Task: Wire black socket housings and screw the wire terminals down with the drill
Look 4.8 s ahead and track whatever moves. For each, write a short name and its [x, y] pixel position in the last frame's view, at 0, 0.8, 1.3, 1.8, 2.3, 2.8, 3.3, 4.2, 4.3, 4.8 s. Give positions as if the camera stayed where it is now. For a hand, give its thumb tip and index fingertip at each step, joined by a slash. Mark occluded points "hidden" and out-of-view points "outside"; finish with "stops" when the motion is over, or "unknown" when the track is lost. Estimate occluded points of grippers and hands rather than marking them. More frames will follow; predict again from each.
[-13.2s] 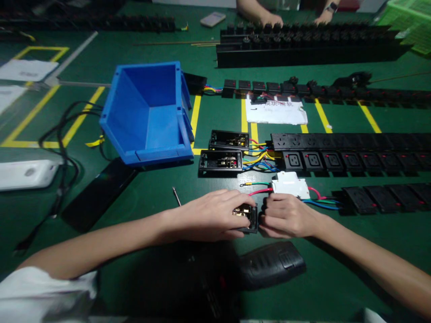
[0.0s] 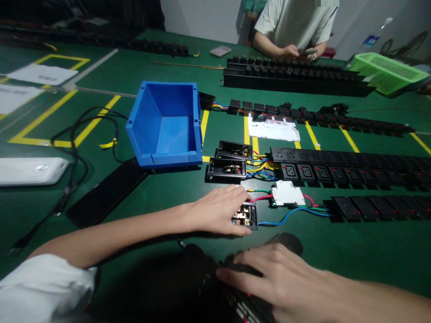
black cordless drill: [239, 285] [236, 269] [241, 264] stops
white circuit breaker with red wires: [288, 194] [288, 194] [283, 195] [288, 196] [299, 174] [297, 172] [300, 168] [302, 167] [301, 167] [299, 170]
left hand: [250, 233]/[252, 202] [249, 229]/[250, 201] [252, 229]/[250, 201] [251, 227]/[252, 190] [250, 229]/[251, 198] [250, 230]/[250, 202] stops
right hand: [254, 293]/[220, 272] [248, 282]/[224, 255] [275, 206]/[266, 189] [280, 204]/[276, 198] [288, 178]/[290, 168] [284, 176]/[288, 166] [287, 171]/[293, 163] [286, 170]/[296, 162] [286, 171]/[294, 163] [287, 173]/[291, 166]

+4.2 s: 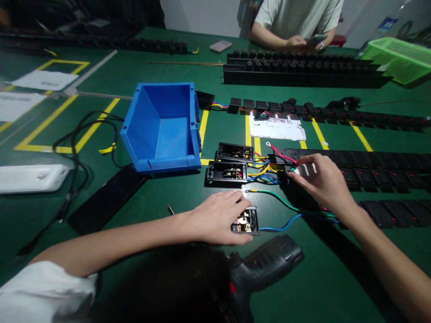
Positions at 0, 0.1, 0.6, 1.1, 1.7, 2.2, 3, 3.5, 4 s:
white circuit breaker with red wires: [307, 170] [307, 170] [304, 174] [302, 176] [307, 182] stops
green wire with yellow-sleeved ring terminal: [279, 199] [279, 199] [279, 199] [279, 199] [262, 191] [269, 192] [284, 215] [282, 214] [274, 214]
right hand: [290, 174]/[301, 164] [290, 174]/[299, 166] [291, 177]/[296, 170] [286, 182]/[291, 170] [272, 203]/[263, 195] [278, 199]/[267, 189] [263, 223]/[273, 222] [265, 220]/[274, 219] [260, 218]/[259, 223]

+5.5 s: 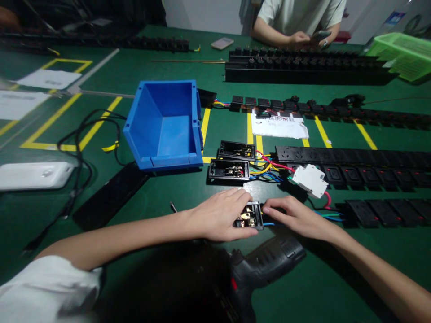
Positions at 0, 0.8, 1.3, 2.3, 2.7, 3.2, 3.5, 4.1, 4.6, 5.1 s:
left hand: [258, 233]/[251, 209] [259, 234]/[253, 207] [259, 232]/[253, 207] [259, 232]/[253, 207] [259, 233]/[252, 208] [257, 234]/[250, 208] [257, 235]/[251, 207] [256, 234]/[250, 207] [229, 171]/[219, 163] [193, 145]/[177, 133]
right hand: [264, 212]/[269, 221] [264, 212]/[266, 218] [270, 210]/[281, 218] [262, 211]/[273, 220] stops

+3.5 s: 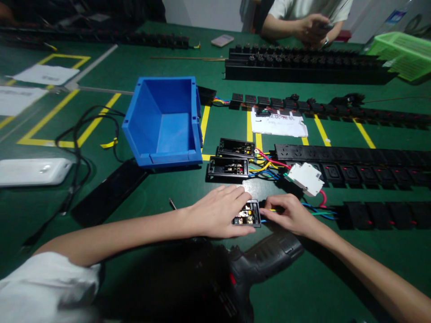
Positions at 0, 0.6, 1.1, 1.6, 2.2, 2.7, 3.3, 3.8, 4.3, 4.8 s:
small screw: hidden hidden hidden hidden hidden hidden hidden hidden [190, 149] [216, 182]
left hand: [256, 231]/[250, 204] [255, 230]/[249, 204] [229, 167]/[219, 159] [192, 142]/[176, 130] [196, 145]/[196, 149] [194, 145]/[190, 153] [195, 147]/[189, 155] [197, 145]/[195, 151] [189, 150]/[189, 148] [214, 182]/[216, 184]

